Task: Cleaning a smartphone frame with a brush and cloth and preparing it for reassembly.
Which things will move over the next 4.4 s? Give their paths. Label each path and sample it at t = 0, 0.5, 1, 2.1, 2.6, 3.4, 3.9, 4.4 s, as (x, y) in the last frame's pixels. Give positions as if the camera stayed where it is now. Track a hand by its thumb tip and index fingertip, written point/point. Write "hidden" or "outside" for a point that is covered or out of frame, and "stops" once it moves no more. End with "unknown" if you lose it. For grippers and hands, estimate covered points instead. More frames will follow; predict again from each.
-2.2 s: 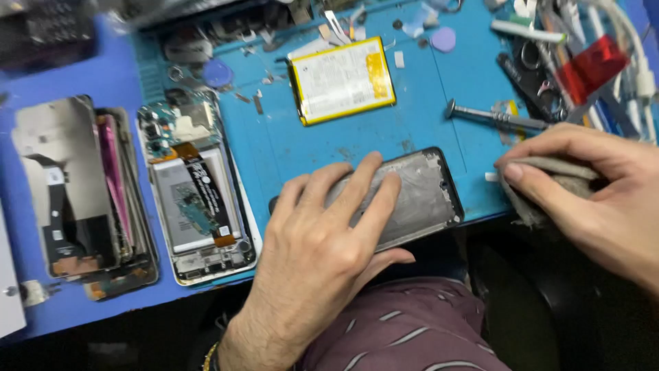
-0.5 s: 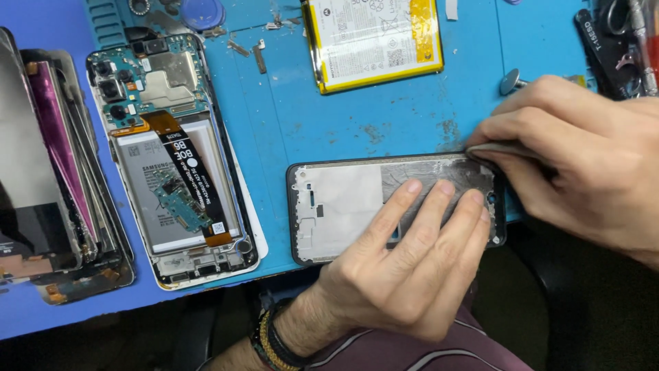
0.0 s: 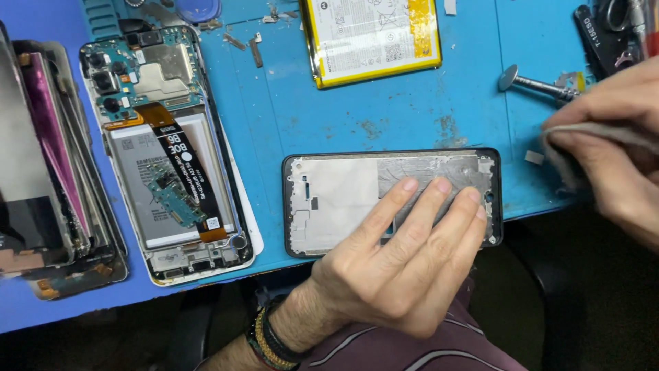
black smartphone frame with silver plate: (391, 201) (386, 198) (386, 195) (382, 197) (380, 200) stops
grey cleaning cloth: (582, 144) (528, 156) (510, 152) (491, 152) (470, 157) (470, 155) hidden hidden
left hand: (467, 230)/(479, 206) (463, 222)/(475, 204) (462, 224)/(471, 205) (460, 227)/(464, 206) (460, 232)/(463, 210) (459, 236)/(464, 214) (455, 244)/(461, 216) (454, 248)/(461, 216)
right hand: (558, 132)/(554, 139) (506, 144)/(500, 134) (497, 137)/(493, 133) (486, 124)/(477, 132) (479, 132)/(460, 135) (473, 138)/(462, 136) (441, 139)/(424, 137) (444, 142)/(429, 138)

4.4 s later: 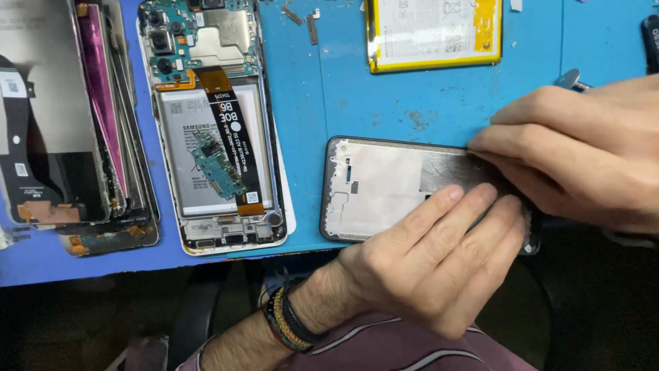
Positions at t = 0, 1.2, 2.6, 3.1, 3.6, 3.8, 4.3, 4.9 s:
black smartphone frame with silver plate: (429, 194) (419, 202) (422, 197) (419, 199) stops
left hand: (509, 247)/(519, 216) (495, 241)/(501, 217) (494, 244)/(500, 221) (498, 243)/(500, 220) (494, 240)/(493, 220) (490, 238)/(495, 217) (493, 240)/(500, 220) (494, 243)/(498, 222)
right hand: (496, 145)/(483, 139) (418, 140)/(398, 133) (501, 168)/(493, 150) (433, 152)/(416, 145) (399, 155)/(376, 141) (421, 145)/(404, 139) (419, 152)/(401, 141) (460, 144)/(446, 143)

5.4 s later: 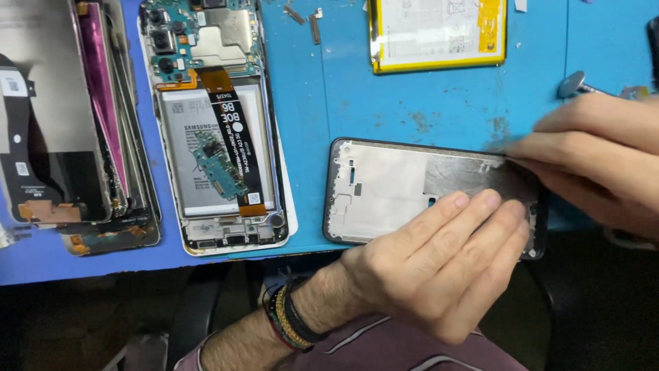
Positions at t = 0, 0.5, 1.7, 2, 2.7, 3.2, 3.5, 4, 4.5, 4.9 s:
grey cleaning cloth: (523, 163) hidden hidden hidden hidden hidden (514, 170) (565, 181) (599, 188) (540, 178)
left hand: (516, 239)/(523, 220) (514, 248)/(526, 222) (510, 251)/(524, 226) (507, 255)/(523, 227) (517, 257)/(528, 226) (513, 252)/(524, 225) (515, 248)/(527, 223) (516, 253)/(529, 222) (505, 234)/(515, 217) (509, 225)/(511, 223)
right hand: (528, 160)/(514, 149) (490, 163)/(468, 143) (516, 179)/(485, 156) (494, 172)/(465, 149) (543, 169)/(503, 151) (506, 169)/(470, 150) (527, 177)/(508, 156) (509, 182)/(483, 155) (589, 184)/(559, 173) (533, 180)/(524, 156)

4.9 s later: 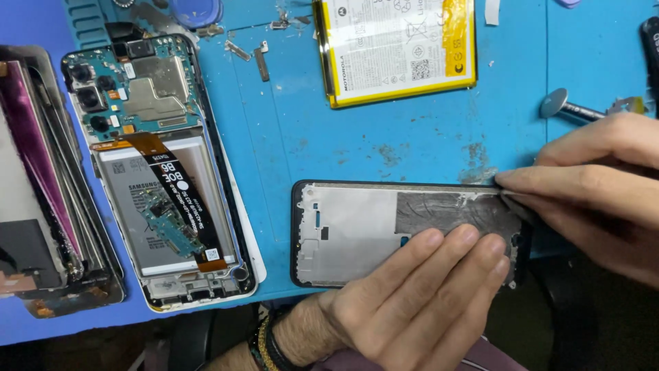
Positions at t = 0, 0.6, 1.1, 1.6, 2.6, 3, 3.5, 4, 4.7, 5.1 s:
black smartphone frame with silver plate: (410, 235) (414, 233) (411, 238) (412, 237) (411, 238) (408, 241) (411, 241) (411, 247) (419, 246) (408, 247)
grey cleaning cloth: (527, 203) (592, 117) (520, 140) (500, 198) (526, 204) (518, 208) (522, 204) (565, 214) (621, 171) (571, 206)
left hand: (493, 264)/(495, 263) (489, 267)/(496, 259) (493, 282)/(502, 265) (493, 294)/(504, 267) (494, 290)/(502, 267) (495, 292)/(504, 269) stops
right hand: (520, 202)/(510, 179) (553, 119)/(549, 111) (589, 95)/(583, 123) (486, 177)/(476, 175) (497, 195)/(503, 188) (494, 201)/(502, 194) (501, 197)/(509, 192) (540, 201)/(543, 183) (603, 146)/(593, 161) (566, 198)/(557, 176)

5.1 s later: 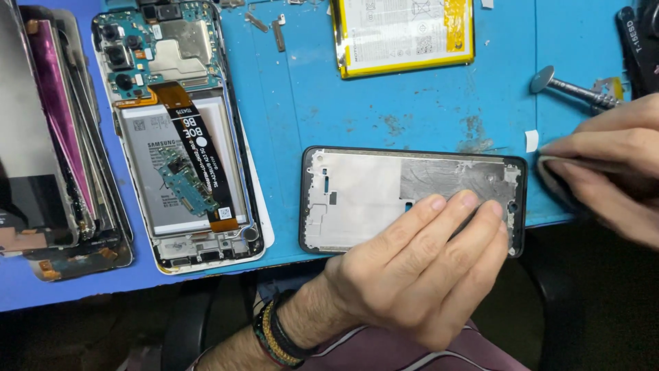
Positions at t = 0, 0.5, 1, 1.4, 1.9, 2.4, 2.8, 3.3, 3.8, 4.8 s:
black smartphone frame with silver plate: (412, 202) (417, 199) (410, 201) (412, 200) (408, 206) (401, 206) (403, 208) (403, 203) (399, 206) (412, 199)
grey cleaning cloth: (568, 177) (550, 165) (496, 161) (492, 158) (346, 148) (442, 151) (401, 156) (405, 146) (408, 149) hidden
left hand: (494, 237)/(504, 220) (525, 238)/(519, 213) (507, 244)/(503, 218) (497, 249)/(493, 222) (492, 251)/(486, 231) (469, 250)/(467, 239) (467, 259)/(466, 235) (470, 269)/(466, 242) (469, 266)/(463, 251) (478, 273)/(473, 260)
right hand: (563, 170)/(554, 148) (527, 169)/(523, 153) (482, 159)/(474, 147) (457, 156)/(453, 149) (346, 127)/(344, 118) (433, 159)/(422, 142) (386, 157)/(371, 144) (375, 151)/(364, 133) (388, 156)/(382, 136) (345, 130)/(322, 137)

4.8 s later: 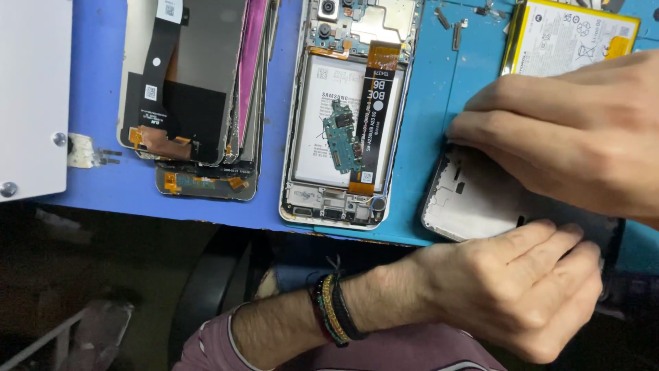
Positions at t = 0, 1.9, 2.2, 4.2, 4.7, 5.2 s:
black smartphone frame with silver plate: (523, 206) (550, 234) (534, 238) (520, 234) stops
white and green toothbrush: hidden outside outside (603, 249) (512, 193) (569, 213)
left hand: (586, 280)/(580, 268) (624, 297)/(642, 285) (599, 294)/(621, 290) (561, 280)/(583, 269) (553, 279)/(578, 266) (556, 284)/(576, 270)
right hand: (482, 131)/(461, 132) outside outside (633, 241)/(619, 222) (548, 199)/(549, 190) (589, 226)/(589, 211)

